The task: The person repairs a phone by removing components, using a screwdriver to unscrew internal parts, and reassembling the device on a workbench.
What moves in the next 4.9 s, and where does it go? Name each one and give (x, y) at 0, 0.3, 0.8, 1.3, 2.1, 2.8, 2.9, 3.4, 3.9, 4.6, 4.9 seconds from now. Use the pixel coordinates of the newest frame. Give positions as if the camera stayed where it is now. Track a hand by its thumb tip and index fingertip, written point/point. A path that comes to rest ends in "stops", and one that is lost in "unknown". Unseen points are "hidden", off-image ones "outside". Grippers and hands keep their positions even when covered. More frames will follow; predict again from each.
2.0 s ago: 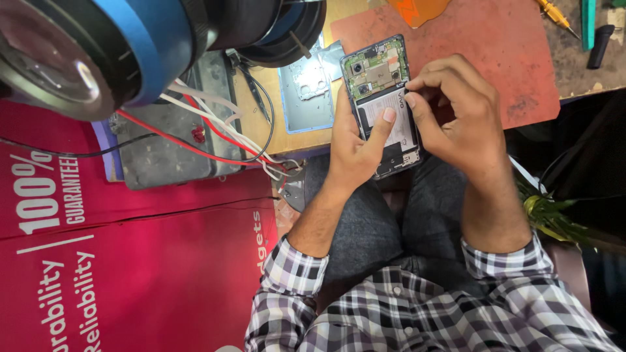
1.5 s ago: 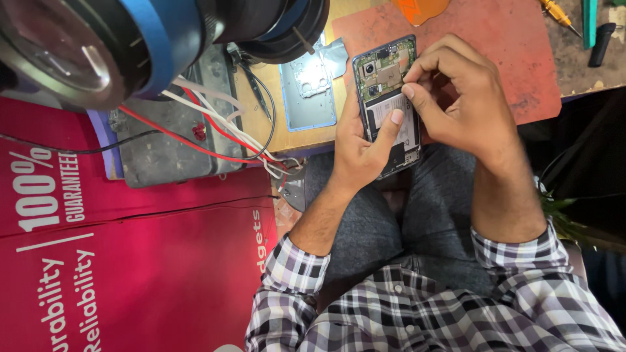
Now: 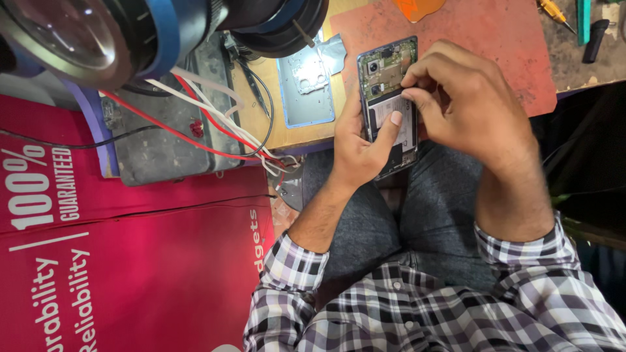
left hand: (396, 115)/(382, 73) (396, 114)/(388, 78) (400, 116)/(389, 82) (397, 114)/(388, 81) (397, 112)/(390, 76) (401, 114)/(399, 78) (401, 116)/(397, 75) (400, 115)/(396, 74) (398, 114)/(398, 79) (400, 114)/(396, 79) (401, 114)/(400, 84)
right hand: (410, 94)/(413, 81) (407, 94)/(418, 84) (405, 99)/(408, 89) (416, 92)/(416, 80) (407, 81)/(414, 69) (421, 66)/(429, 61) (414, 60)/(424, 61) (408, 61)/(409, 60) (422, 55)/(394, 38) (415, 53)/(412, 43) (408, 70)/(411, 50)

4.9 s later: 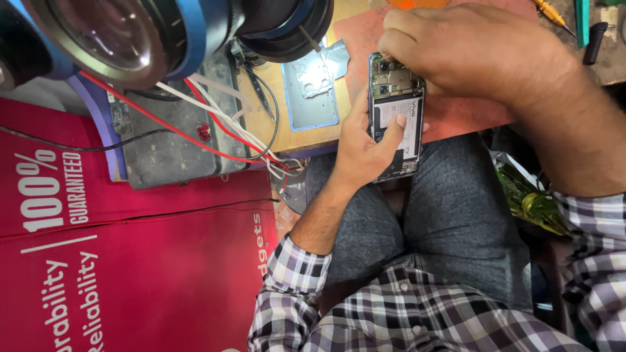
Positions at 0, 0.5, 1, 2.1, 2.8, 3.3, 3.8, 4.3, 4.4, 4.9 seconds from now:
opened blue smartphone: (395, 113) (396, 114) (392, 110) (402, 83) (401, 84) (397, 92) (422, 126) (427, 145) (426, 147) (369, 150)
small black camera module: hidden (395, 55) (475, 22) (506, 97) (492, 130) (496, 60) (478, 57) stops
left hand: (402, 115)/(400, 86) (401, 117)/(401, 87) (397, 114)/(388, 68) (424, 92)/(375, 45) (422, 92)/(375, 47) (415, 100)/(382, 53) (435, 147)/(402, 119) (436, 168)/(398, 132) (434, 170)/(396, 134) (372, 124)/(433, 144)
right hand: (407, 72)/(411, 52) (417, 68)/(406, 53) (482, 18)/(482, 23) (519, 103)/(518, 91) (507, 134)/(506, 121) (502, 65)/(507, 59) (486, 60)/(488, 54) (481, 54)/(487, 51) (481, 50)/(484, 52) (484, 58)/(488, 53)

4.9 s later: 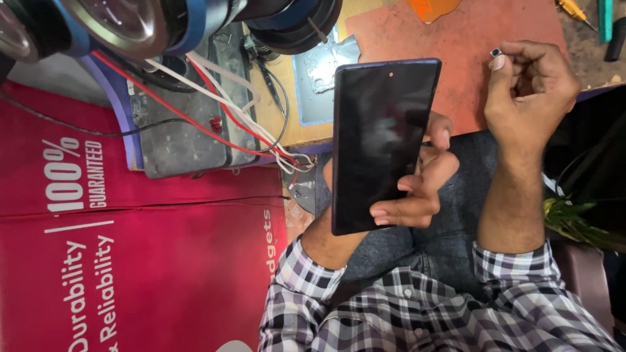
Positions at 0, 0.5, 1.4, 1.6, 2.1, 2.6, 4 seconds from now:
opened blue smartphone: (381, 145) (394, 175) (378, 90) (384, 88) (388, 89) (390, 79) (406, 82)
small black camera module: (496, 53) (495, 52) (525, 139) (528, 151) (536, 157) (534, 150) (481, 69)
left hand: (386, 119)/(449, 140) (453, 173)/(409, 215) (374, 88)/(371, 60) (379, 88)/(375, 59) (388, 94)/(369, 55) (380, 94)/(358, 51) (436, 127)/(389, 57)
right hand: (504, 53)/(509, 48) (502, 52)/(508, 46) (533, 144)/(559, 144) (537, 151)/(563, 152) (550, 161)/(574, 160) (548, 154)/(568, 149) (492, 82)/(490, 70)

